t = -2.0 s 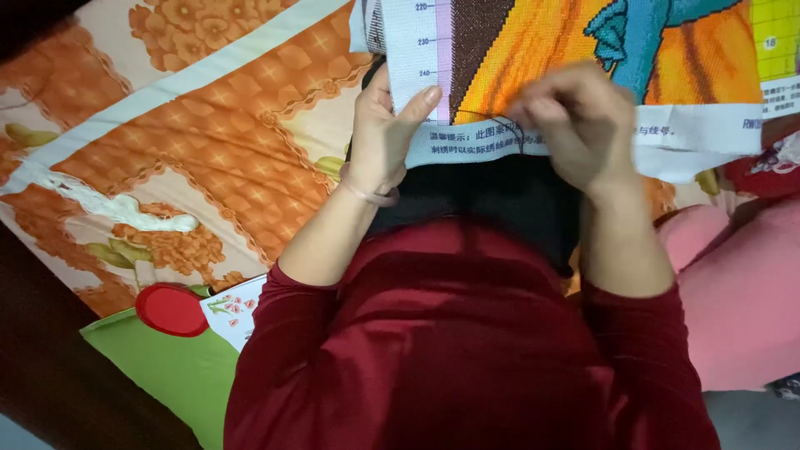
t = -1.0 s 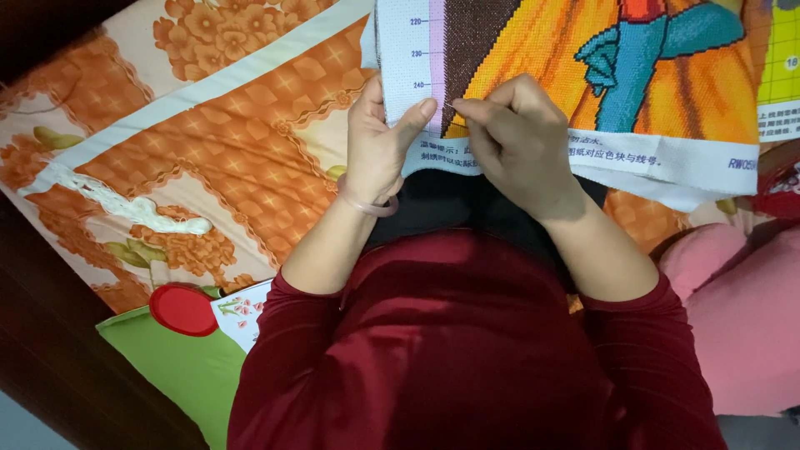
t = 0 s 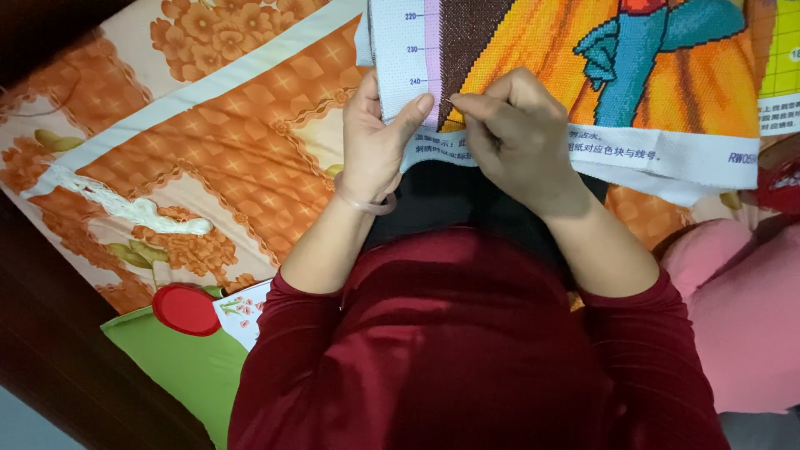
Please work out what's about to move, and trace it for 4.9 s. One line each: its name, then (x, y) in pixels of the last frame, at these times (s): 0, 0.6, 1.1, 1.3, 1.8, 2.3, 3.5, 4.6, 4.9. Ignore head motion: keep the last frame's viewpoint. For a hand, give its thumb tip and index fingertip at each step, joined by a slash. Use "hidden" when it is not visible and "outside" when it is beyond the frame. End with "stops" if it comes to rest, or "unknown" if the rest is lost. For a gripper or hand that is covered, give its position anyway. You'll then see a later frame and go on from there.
left hand: (429, 98)/(413, 67) (428, 102)/(414, 73) (436, 99)/(426, 66) (438, 98)/(429, 71) (442, 101)/(431, 73) (444, 106)/(434, 74) (433, 103)/(421, 75) (437, 105)/(424, 73) (439, 106)/(427, 73)

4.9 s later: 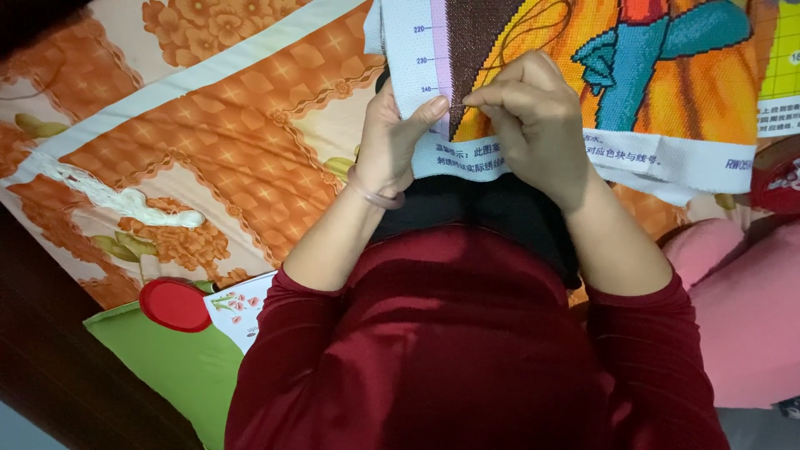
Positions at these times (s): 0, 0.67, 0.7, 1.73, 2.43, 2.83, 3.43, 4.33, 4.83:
needle with dark brown thread: (458, 106) (458, 107) (458, 106) (576, 64) (455, 101) (455, 104) (458, 108) (520, 79) (486, 99)
right hand: (485, 92)/(468, 97) (480, 96)/(468, 101) (481, 96)/(467, 101) (653, 83)/(668, 44) (480, 102)/(461, 97) (479, 100)/(464, 98) (482, 97)/(469, 102) (571, 66)/(574, 45) (521, 85)/(511, 87)

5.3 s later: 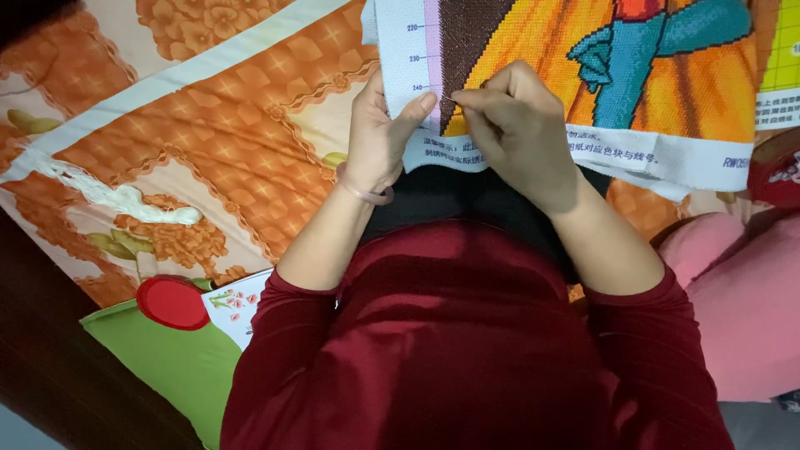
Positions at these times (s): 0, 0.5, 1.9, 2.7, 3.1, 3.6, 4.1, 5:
needle with dark brown thread: (449, 99) (451, 99) (443, 108) (645, 176) (453, 104) (455, 105) (456, 105) (533, 85)
left hand: (431, 97)/(419, 60) (435, 99)/(423, 62) (446, 106)/(437, 77) (441, 100)/(430, 66) (442, 100)/(435, 69) (443, 103)/(436, 73) (445, 103)/(440, 69) (438, 107)/(427, 72)
right hand: (471, 103)/(455, 93) (466, 94)/(460, 95) (459, 107)/(455, 90) (761, 103)/(770, 145) (476, 103)/(460, 100) (480, 103)/(465, 102) (482, 93)/(469, 98) (648, 70)/(631, 62)

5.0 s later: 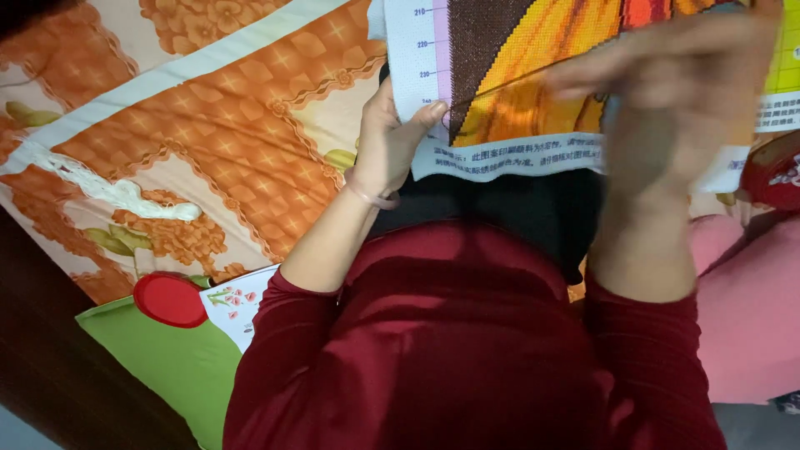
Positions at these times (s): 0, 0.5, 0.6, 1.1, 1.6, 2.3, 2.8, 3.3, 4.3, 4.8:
needle with dark brown thread: (541, 82) (490, 95) (482, 97) (449, 105) (449, 107) (453, 112) (455, 112) (453, 113) (568, 73) (452, 106)
right hand: (656, 68)/(639, 61) (752, 142)/(735, 170) (670, 159)/(665, 188) (470, 107)/(456, 102) (469, 106)/(457, 101) (482, 99)/(464, 104) (495, 108)/(464, 103) (479, 103)/(463, 108) (640, 97)/(605, 91) (477, 106)/(459, 102)

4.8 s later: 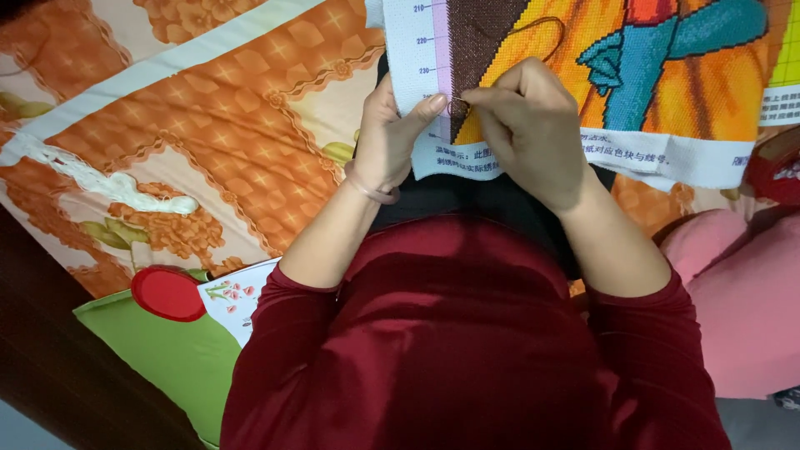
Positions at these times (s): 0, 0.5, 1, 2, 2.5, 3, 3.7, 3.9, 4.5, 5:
cross-stitch canvas with orange and teal design: (574, 82) (574, 84) (573, 87) (569, 91) (566, 90) (565, 89) (565, 91) stops
needle with dark brown thread: (456, 98) (455, 101) (461, 103) (442, 115) (445, 108) (448, 101) (449, 104) (453, 106) stops
left hand: (443, 100)/(432, 64) (443, 101)/(435, 64) (449, 102)/(444, 63) (446, 107)/(441, 83) (437, 101)/(428, 64) (435, 100)/(424, 64) (437, 102)/(431, 69) (445, 104)/(443, 68) (443, 106)/(440, 73) (446, 109)/(447, 75)
right hand: (482, 98)/(464, 93) (477, 95)/(467, 94) (486, 92)/(471, 96) (464, 108)/(448, 112) (758, 99)/(721, 93) (472, 101)/(456, 96) (475, 94)/(460, 98) (478, 96)/(465, 102) (483, 104)/(463, 105) (483, 103)/(466, 106)

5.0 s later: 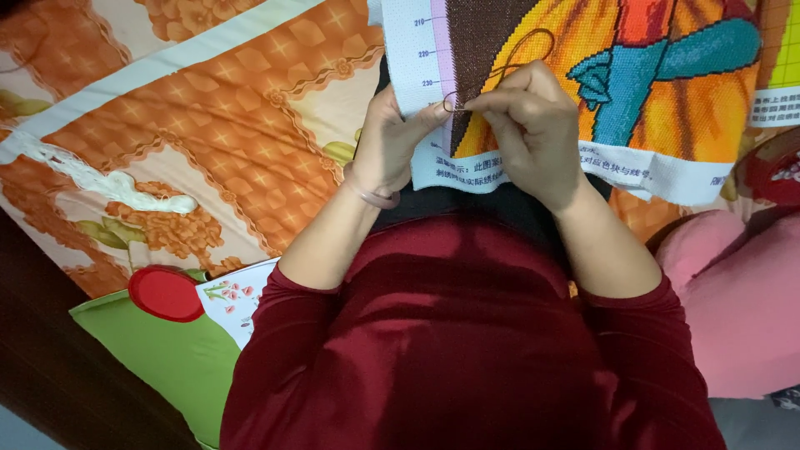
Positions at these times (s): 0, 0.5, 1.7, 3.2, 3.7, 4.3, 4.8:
needle with dark brown thread: (459, 109) (452, 109) hidden (439, 98) (451, 99) (451, 107) hidden
left hand: (450, 107)/(451, 73) (445, 109)/(441, 93) (431, 121)/(423, 123) (425, 96)/(413, 76) (435, 99)/(424, 65) (439, 106)/(441, 79) (443, 106)/(436, 79)
right hand: (487, 101)/(470, 104) (449, 112)/(456, 113) (549, 139)/(540, 150) (463, 108)/(450, 92) (476, 92)/(460, 90) (478, 96)/(461, 100) (462, 108)/(436, 105)

